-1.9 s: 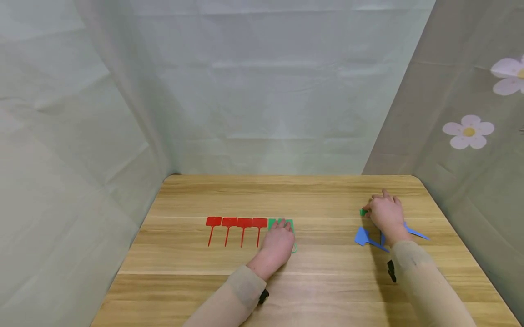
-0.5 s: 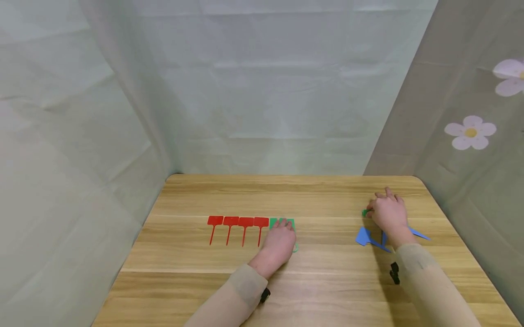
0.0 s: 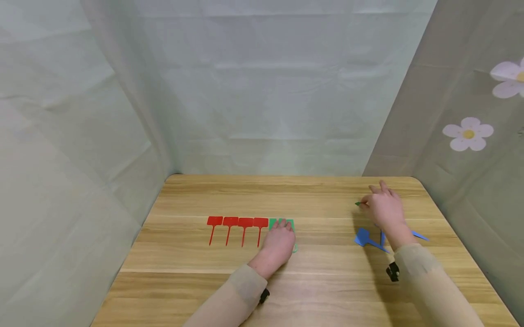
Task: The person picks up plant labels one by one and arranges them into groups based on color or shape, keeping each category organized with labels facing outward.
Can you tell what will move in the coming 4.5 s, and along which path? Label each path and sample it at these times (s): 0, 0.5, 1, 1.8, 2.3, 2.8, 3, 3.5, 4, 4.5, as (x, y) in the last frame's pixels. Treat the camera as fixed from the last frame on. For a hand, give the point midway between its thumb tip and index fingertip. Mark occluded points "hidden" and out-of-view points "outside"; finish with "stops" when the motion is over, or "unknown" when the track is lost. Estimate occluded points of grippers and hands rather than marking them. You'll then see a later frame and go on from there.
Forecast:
green ring-ended plant label: (360, 205) (355, 203) (328, 217) (309, 232) (303, 232) stops
right hand: (353, 208) (348, 200) (327, 207) (305, 219) (299, 221) (296, 221) stops

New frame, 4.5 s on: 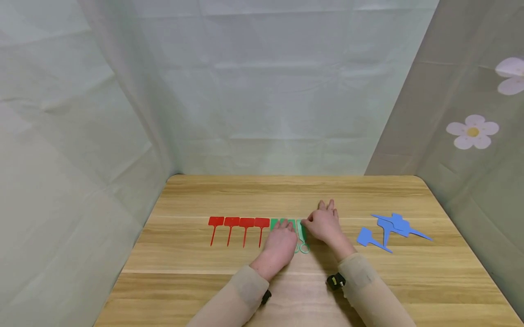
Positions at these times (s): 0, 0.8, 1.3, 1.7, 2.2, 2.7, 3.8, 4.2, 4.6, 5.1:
left hand: (283, 236) (284, 240) (286, 239) (293, 236) (297, 238) stops
right hand: (296, 224) (298, 221) (298, 219) (307, 219) (321, 220) (326, 220) (352, 229) (355, 234) stops

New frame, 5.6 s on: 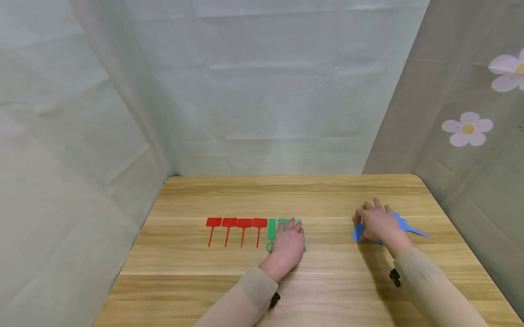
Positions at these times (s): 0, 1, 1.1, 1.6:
blue T-shaped plant label: (363, 235) (361, 234) (359, 233) (334, 228)
right hand: (353, 234) (354, 228) (353, 225) (329, 217)

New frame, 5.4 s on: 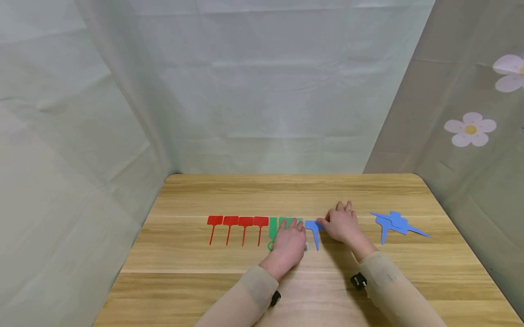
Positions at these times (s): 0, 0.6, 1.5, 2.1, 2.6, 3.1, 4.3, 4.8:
left hand: (297, 238) (297, 238) (297, 237) (301, 236) (311, 239) stops
right hand: (314, 223) (314, 222) (316, 220) (320, 215) (337, 218) (353, 218) (387, 220) (396, 219)

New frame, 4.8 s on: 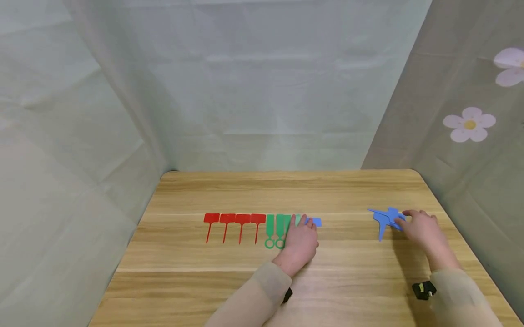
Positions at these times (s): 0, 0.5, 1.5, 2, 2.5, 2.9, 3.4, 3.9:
blue T-shaped plant label: (390, 213) (389, 213) (389, 214) (391, 213) (395, 212) (391, 205) (386, 198) (371, 201)
right hand: (393, 216) (387, 212) (388, 218) (390, 217) (393, 214) (390, 209) (388, 201) (372, 202)

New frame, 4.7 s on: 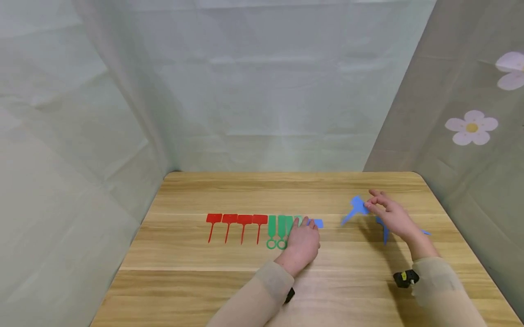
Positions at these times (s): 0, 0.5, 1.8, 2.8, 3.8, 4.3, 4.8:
blue T-shaped plant label: (356, 208) (341, 222) (333, 228) stops
right hand: (358, 207) (342, 215) (330, 219) (330, 219) (330, 212) (337, 208) (361, 213)

